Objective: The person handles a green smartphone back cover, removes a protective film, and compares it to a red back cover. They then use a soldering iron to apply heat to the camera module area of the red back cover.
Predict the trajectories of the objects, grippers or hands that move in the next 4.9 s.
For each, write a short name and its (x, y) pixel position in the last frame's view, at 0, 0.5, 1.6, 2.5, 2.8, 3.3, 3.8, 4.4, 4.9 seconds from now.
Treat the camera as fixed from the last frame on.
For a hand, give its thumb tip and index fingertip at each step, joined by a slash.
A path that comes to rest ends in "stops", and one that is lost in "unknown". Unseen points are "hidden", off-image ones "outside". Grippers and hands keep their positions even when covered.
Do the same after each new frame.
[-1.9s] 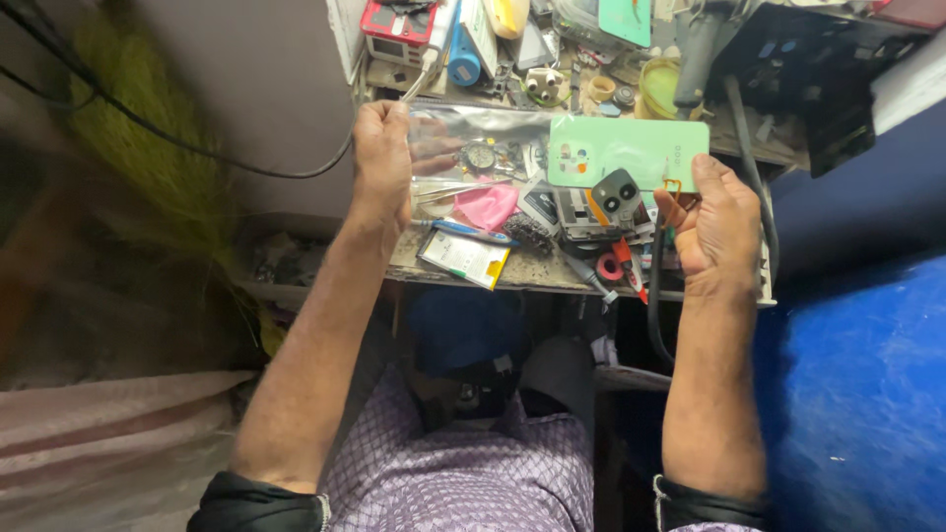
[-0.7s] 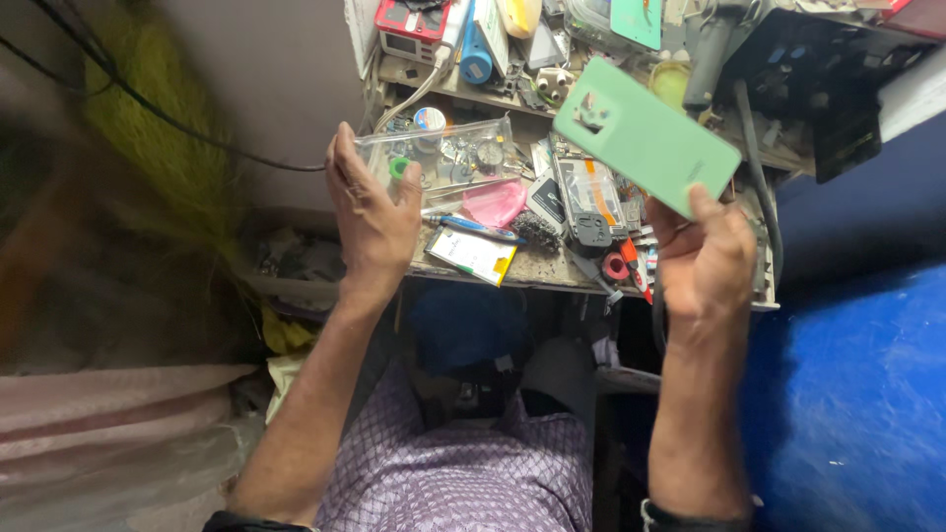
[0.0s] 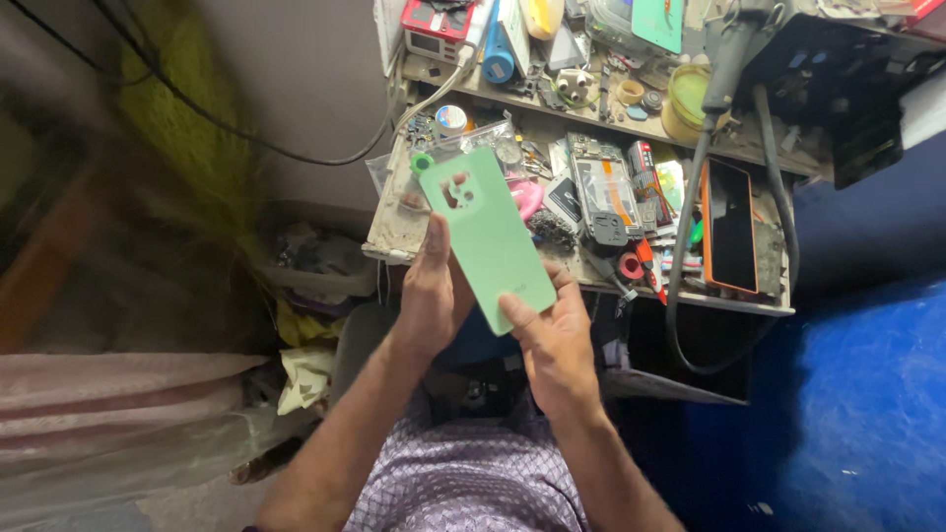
green phone back cover with red inner side: (488, 239) (486, 257) (533, 241) (521, 193) (615, 185) (604, 204) (558, 248) (490, 383) (476, 394)
pale green phone rim frame: hidden hidden (498, 254) (494, 215) (519, 188) (518, 163) (509, 165) stops
small blue protective film: hidden hidden (545, 221) (608, 166) (629, 147) (614, 164) (566, 207) (497, 355) (486, 364)
left hand: (429, 224)/(475, 191) (430, 218)/(499, 202) (524, 205)/(503, 151) (510, 170)/(518, 151) (514, 146)/(506, 125) (504, 121)/(505, 75) (541, 203)/(529, 166) (491, 367)/(473, 301) (487, 374)/(467, 310)
right hand: (509, 298)/(530, 262) (458, 343)/(535, 249) (507, 325)/(499, 273) (546, 268)/(551, 234) (627, 249)/(623, 230) (638, 253)/(622, 232) (599, 297)/(573, 277) (511, 357)/(515, 334) (500, 366)/(503, 353)

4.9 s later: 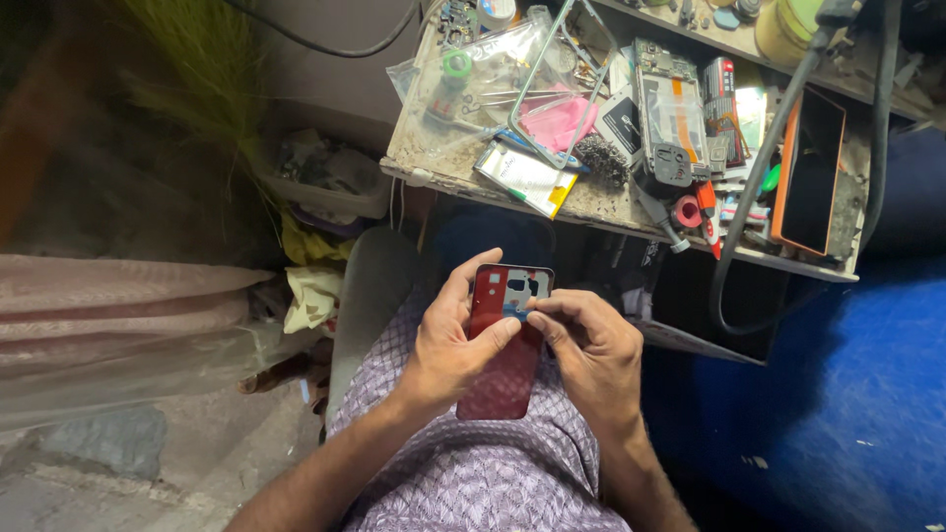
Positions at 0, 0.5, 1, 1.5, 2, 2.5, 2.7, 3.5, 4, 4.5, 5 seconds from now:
green phone back cover with red inner side: (503, 344) (504, 348) (500, 353) (506, 353) (496, 360) (503, 363) (499, 362) (463, 349) (459, 380) (460, 368) (447, 366)
small blue protective film: (516, 313) (518, 314) (515, 321) (514, 321) (514, 325) (521, 333) (535, 337) hidden hidden (633, 303) (621, 222)
left hand: (516, 324)/(499, 252) (521, 334)/(503, 262) (519, 338)/(504, 266) (515, 333)/(504, 307) (513, 342)/(514, 307) (505, 331)/(512, 294) (492, 323)/(502, 287) (458, 302)/(463, 271) (471, 382)/(483, 296) (434, 333)/(492, 288) (428, 343)/(482, 288)
right hand: (531, 318)/(536, 304) (536, 318)/(546, 293) (532, 332)/(536, 312) (523, 329)/(524, 309) (520, 336)/(522, 316) (528, 339)/(537, 333) (540, 346)/(543, 342) (563, 348)/(560, 335) (598, 346)/(599, 334) (635, 311)/(638, 292) (641, 220)/(659, 210)

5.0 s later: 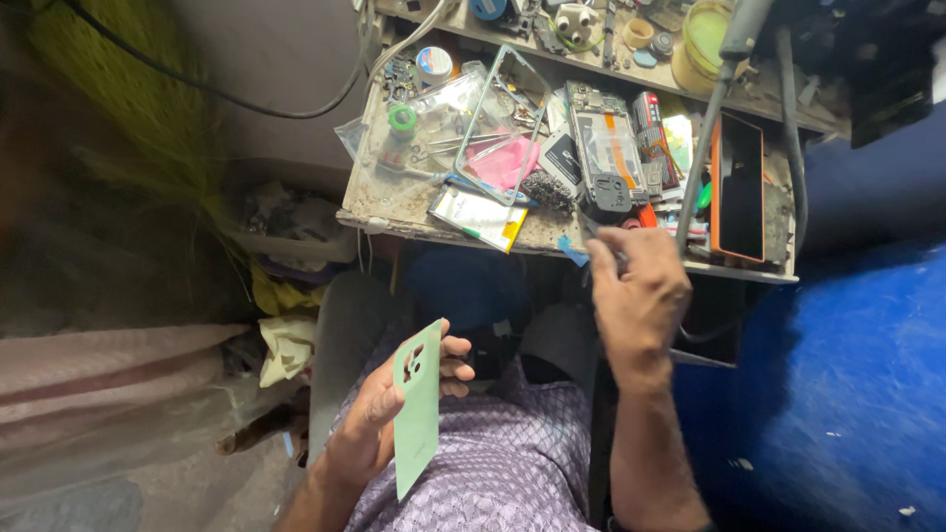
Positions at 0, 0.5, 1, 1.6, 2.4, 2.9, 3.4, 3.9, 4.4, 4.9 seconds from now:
green phone back cover with red inner side: (417, 408) (410, 399) (438, 396) (445, 396) (447, 387) (445, 392) (420, 389) (417, 383) (401, 355) (402, 159)
camera lens cover module: (610, 194) (531, 271) (453, 346) (462, 328) (438, 348) (447, 338) (491, 226) (485, 215) (487, 213) (497, 211)
left hand: (394, 389)/(447, 326) (357, 340)/(444, 315) (400, 341)/(461, 312) (411, 350)/(444, 314) (422, 354)/(443, 314) (418, 350)/(437, 313) (390, 344)/(389, 304) (390, 338)/(390, 300) (388, 308)/(389, 270) (392, 91)/(350, 8)
right hand: (590, 245)/(605, 235) (626, 214)/(632, 190) (477, 337)/(466, 323) (476, 343)/(467, 305) (451, 353)/(449, 341) (466, 344)/(465, 339) (508, 239)/(511, 230) (473, 240)/(504, 222) (484, 228)/(503, 219) (509, 218)/(515, 210)

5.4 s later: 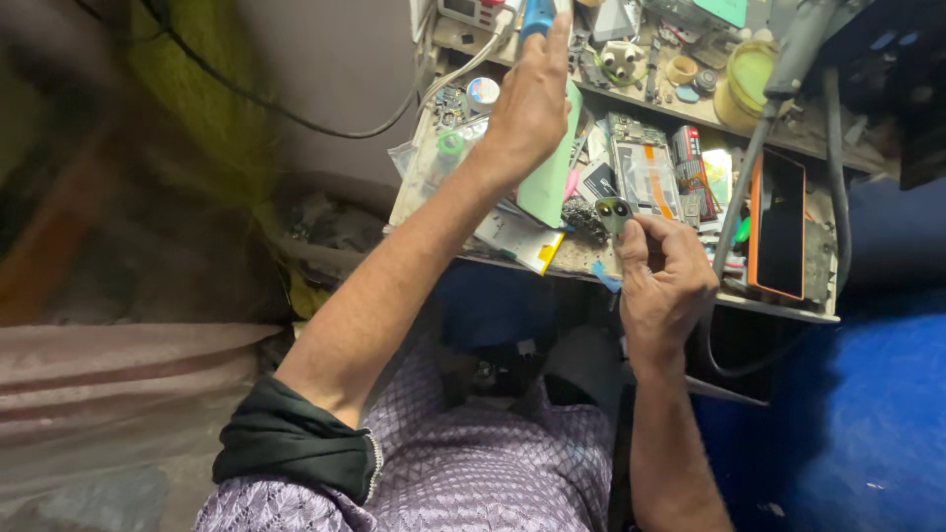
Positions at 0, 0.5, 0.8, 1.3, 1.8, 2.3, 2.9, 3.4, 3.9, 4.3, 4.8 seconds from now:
green phone back cover with red inner side: (550, 160) (560, 168) (537, 324) (528, 367) (527, 377) (527, 389) (514, 392) (507, 413) (510, 418) (513, 418) (515, 409)
camera lens cover module: (613, 216) (630, 219) (569, 285) (532, 325) (526, 328) (523, 340) (515, 353) (498, 365) stops
left hand: (560, 93)/(557, 9) (570, 110)/(559, 56) (535, 269)/(547, 254) (516, 326)/(532, 305) (512, 337)/(522, 309) (510, 350)/(521, 332) (501, 354)/(509, 342) (491, 357)/(498, 350) (494, 354)/(504, 353) (492, 353)/(504, 351) (483, 362)/(494, 354)
right hand: (629, 223)/(638, 220) (655, 216)/(654, 198) (591, 290)/(596, 270) (543, 325)/(547, 305) (542, 333)/(575, 301) (542, 350)/(536, 333) (531, 366)/(527, 350) (519, 382)/(512, 361) (515, 383)/(500, 366) (514, 378)/(499, 372) (512, 383)/(507, 360)

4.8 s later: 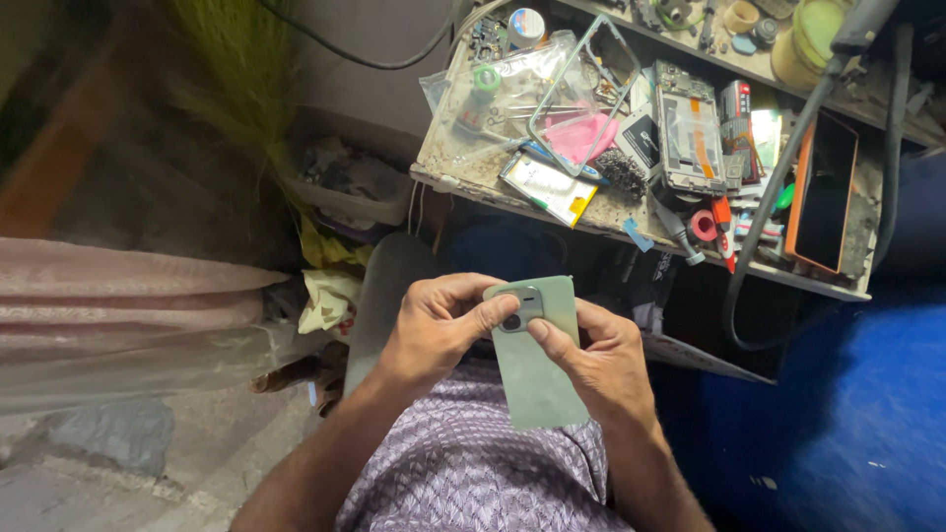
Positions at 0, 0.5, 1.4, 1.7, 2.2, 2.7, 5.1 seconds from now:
green phone back cover with red inner side: (537, 353) (535, 372) (526, 307) (558, 321) (542, 373) (506, 355) (69, 418)
camera lens cover module: (519, 309) (513, 323) (515, 294) (511, 305) (517, 331) (502, 298) hidden
left hand: (509, 303)/(520, 297) (511, 304)/(518, 313) (494, 293)/(515, 311) (495, 303)/(507, 328) (507, 329)/(505, 344) (496, 306)/(504, 306) (33, 346)/(32, 334)
right hand: (535, 328)/(530, 306) (533, 331)/(517, 325) (536, 334)/(543, 305) (525, 350)/(527, 311) (531, 332)/(528, 341) (527, 306)/(522, 318) unknown

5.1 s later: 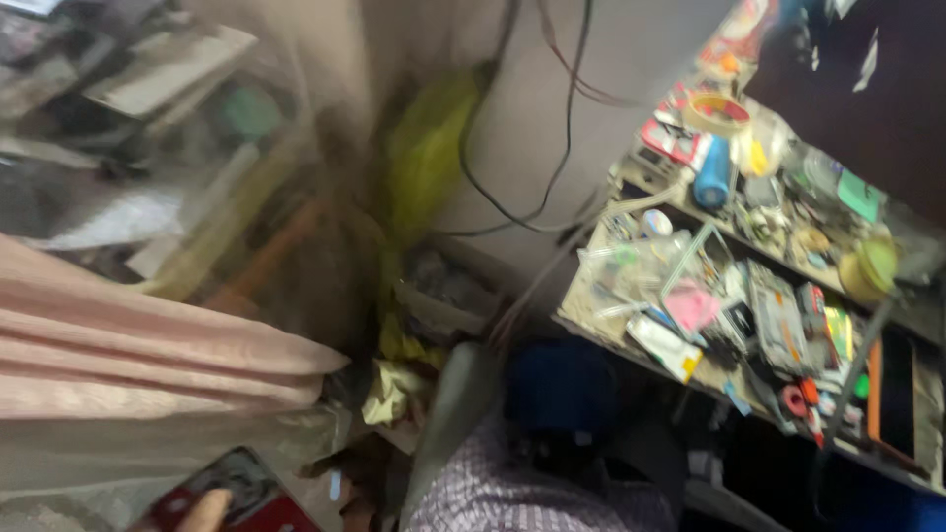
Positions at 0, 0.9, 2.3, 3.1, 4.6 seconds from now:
green phone back cover with red inner side: (236, 505) (592, 403) stops
left hand: (228, 429)/(226, 416) (591, 350)/(596, 359) (601, 346)/(604, 356) stops
right hand: (783, 22)/outside (690, 401)/(698, 384) (670, 394)/(681, 377) (670, 394)/(683, 377) (679, 408)/(686, 390)

